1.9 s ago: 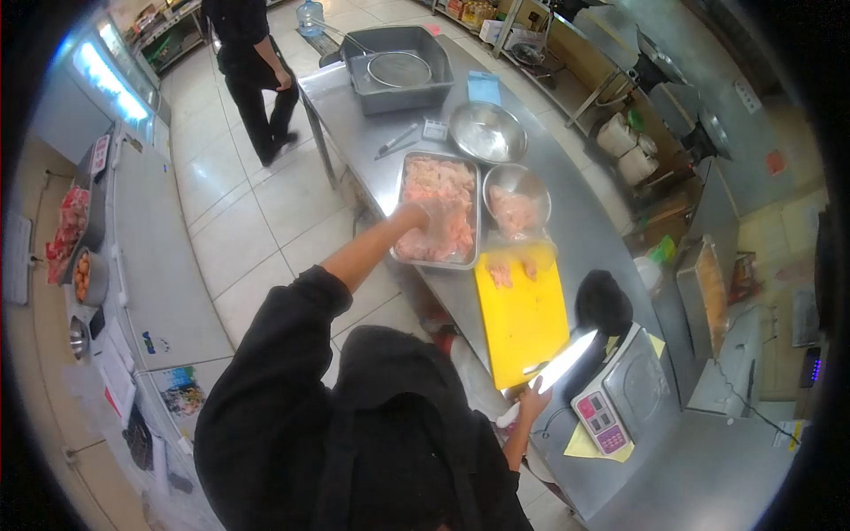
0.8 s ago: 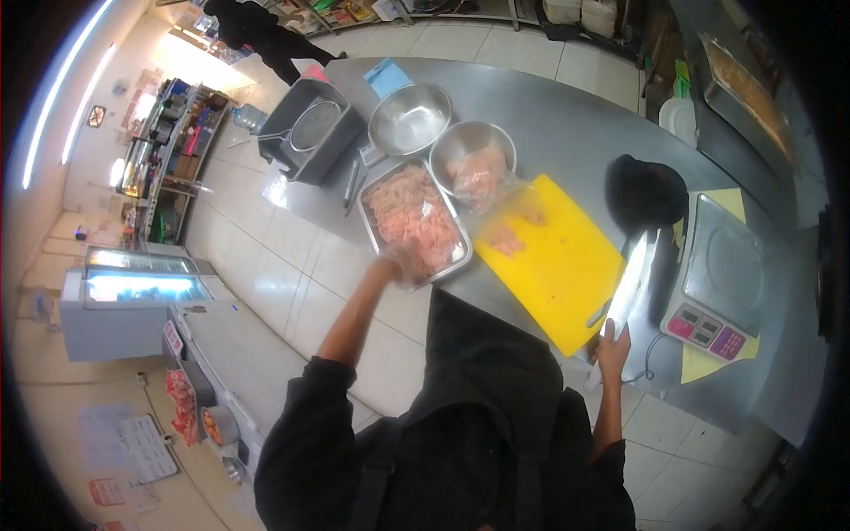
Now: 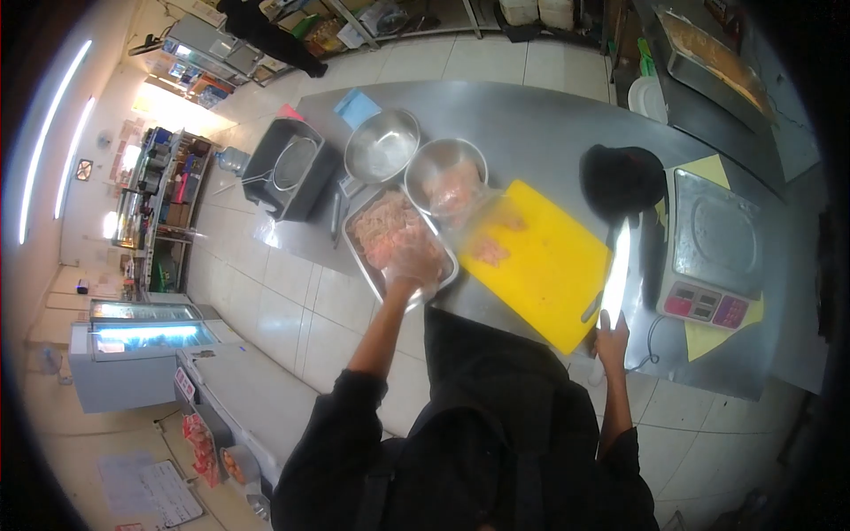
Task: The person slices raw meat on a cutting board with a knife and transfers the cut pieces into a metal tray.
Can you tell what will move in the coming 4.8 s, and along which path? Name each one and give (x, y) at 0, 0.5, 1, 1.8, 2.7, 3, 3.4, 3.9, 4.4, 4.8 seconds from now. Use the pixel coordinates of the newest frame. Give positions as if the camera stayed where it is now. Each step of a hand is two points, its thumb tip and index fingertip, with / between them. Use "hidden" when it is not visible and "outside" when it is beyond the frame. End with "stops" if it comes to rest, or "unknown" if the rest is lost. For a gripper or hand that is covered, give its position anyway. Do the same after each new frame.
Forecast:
large kitchen knife: (615, 285) (615, 281) (621, 287) (617, 278) (619, 284) (620, 283) (619, 283) (619, 283) (577, 283) (577, 284)
piece of raw chicken: (489, 252) (489, 252) (489, 252) (489, 252) (489, 252) (489, 252) (491, 246) (566, 258) (546, 269) (544, 268)
left hand: (434, 255)/(427, 231) (408, 257)/(409, 240) (423, 264)/(416, 254) (416, 266)/(412, 250) (463, 252)/(460, 246) (485, 246)/(484, 239) (501, 238)/(514, 232) (563, 266)/(576, 250) (539, 277)/(541, 265) (519, 263)/(514, 257)
right hand: (605, 311)/(607, 309) (605, 312)/(608, 309) (601, 314)/(614, 309) (600, 314)/(612, 304) (608, 313)/(611, 309) (608, 311)/(610, 311) (606, 311)/(607, 311) (606, 312)/(606, 314) (584, 321)/(590, 319) (582, 326)/(587, 327)

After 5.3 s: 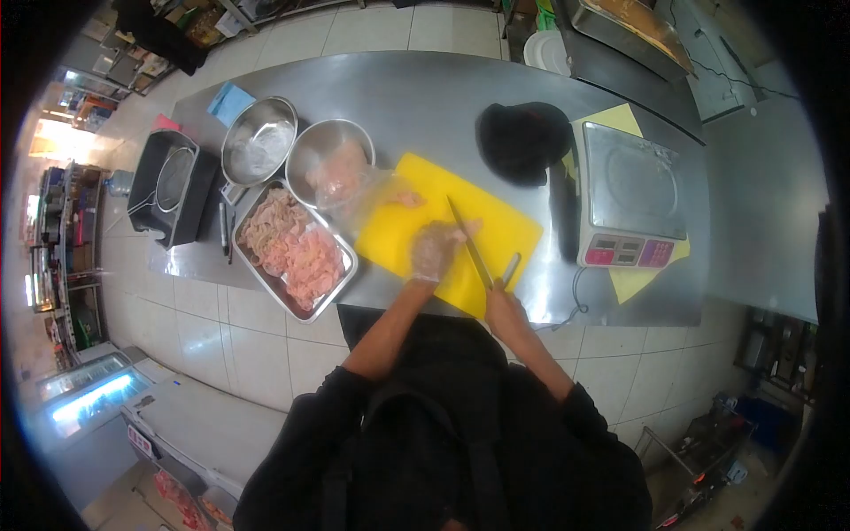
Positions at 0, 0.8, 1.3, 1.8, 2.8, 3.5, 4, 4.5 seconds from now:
large kitchen knife: (475, 252) (491, 247) (484, 255) (489, 246) (461, 267) (439, 236) (476, 237) (514, 259)
piece of raw chicken: (460, 235) (441, 238) (454, 246) (460, 248) (452, 255) (456, 252) (458, 249) (481, 236)
left hand: (468, 235)/(474, 227) (445, 240)/(444, 238) (457, 245)/(450, 243) (454, 251)/(448, 246) (438, 267)/(433, 261) (439, 270)/(444, 263) (452, 260)/(455, 245) (498, 239)/(495, 230)
right hand: (489, 292)/(496, 288) (504, 287)/(510, 287) (500, 295)/(507, 288) (500, 290)/(507, 284) (485, 305)/(491, 305) (460, 272)/(469, 268) (488, 278)/(495, 274) (516, 303)/(520, 305)

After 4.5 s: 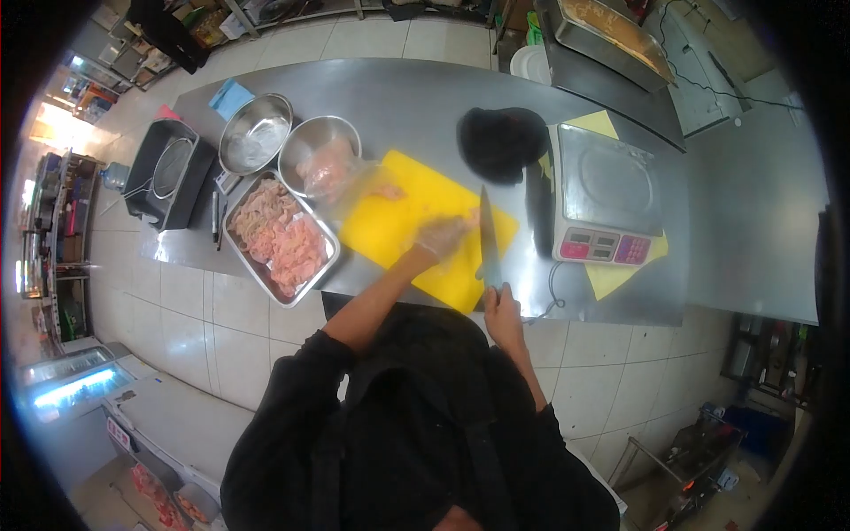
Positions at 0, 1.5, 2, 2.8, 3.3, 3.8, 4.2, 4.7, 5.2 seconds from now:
large kitchen knife: (489, 248) (465, 248) (448, 201) (460, 232) (459, 234) (487, 263) (478, 275) (439, 265) (421, 259)
piece of raw chicken: (458, 228) (451, 235) (450, 237) (423, 238) (474, 269) (454, 258) (434, 249) (421, 252) (415, 252)
left hand: (473, 229)/(471, 222) (451, 237)/(449, 232) (445, 239)/(448, 233) (412, 236)/(414, 230) (433, 239)/(447, 214) (444, 260)/(448, 248) (417, 254)/(419, 246) (400, 250)/(396, 246) (406, 259)/(403, 252)
right hand: (491, 290)/(495, 293) (477, 284)/(483, 284) (461, 240)/(469, 225) (472, 268)/(481, 263) (465, 272)/(465, 267) (480, 298)/(479, 295) (474, 310)/(472, 304) (461, 304)/(467, 305) (442, 299)/(445, 292)

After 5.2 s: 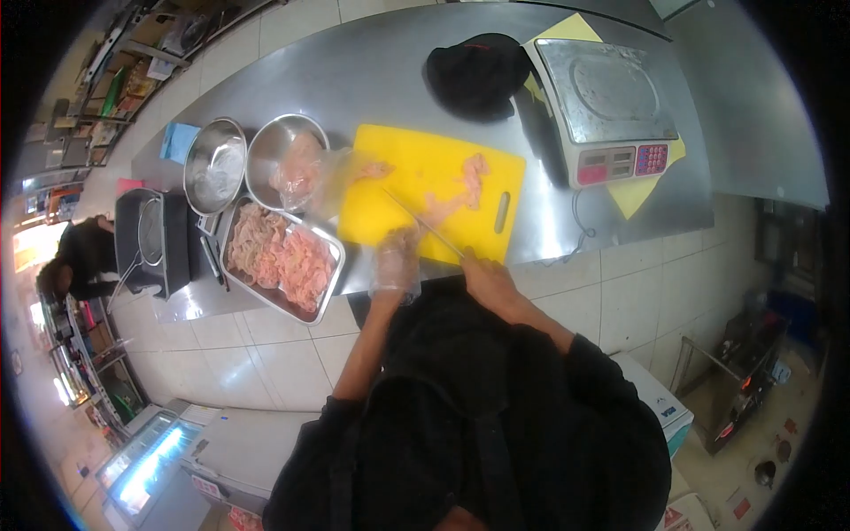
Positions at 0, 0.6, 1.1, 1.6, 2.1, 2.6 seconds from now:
large kitchen knife: (432, 231) (399, 205) (398, 203) (394, 214) (391, 197) (394, 187)
left hand: (416, 238)/(410, 229) (405, 244)/(404, 242) (403, 253)/(404, 241) (406, 212)/(412, 205) (410, 228)/(411, 220) (398, 232)/(390, 230)
right hand: (466, 267)/(467, 257) (427, 233)/(428, 220) (427, 235)/(418, 215) (417, 242)/(426, 223) (433, 207)/(439, 187) (441, 196)/(450, 178)

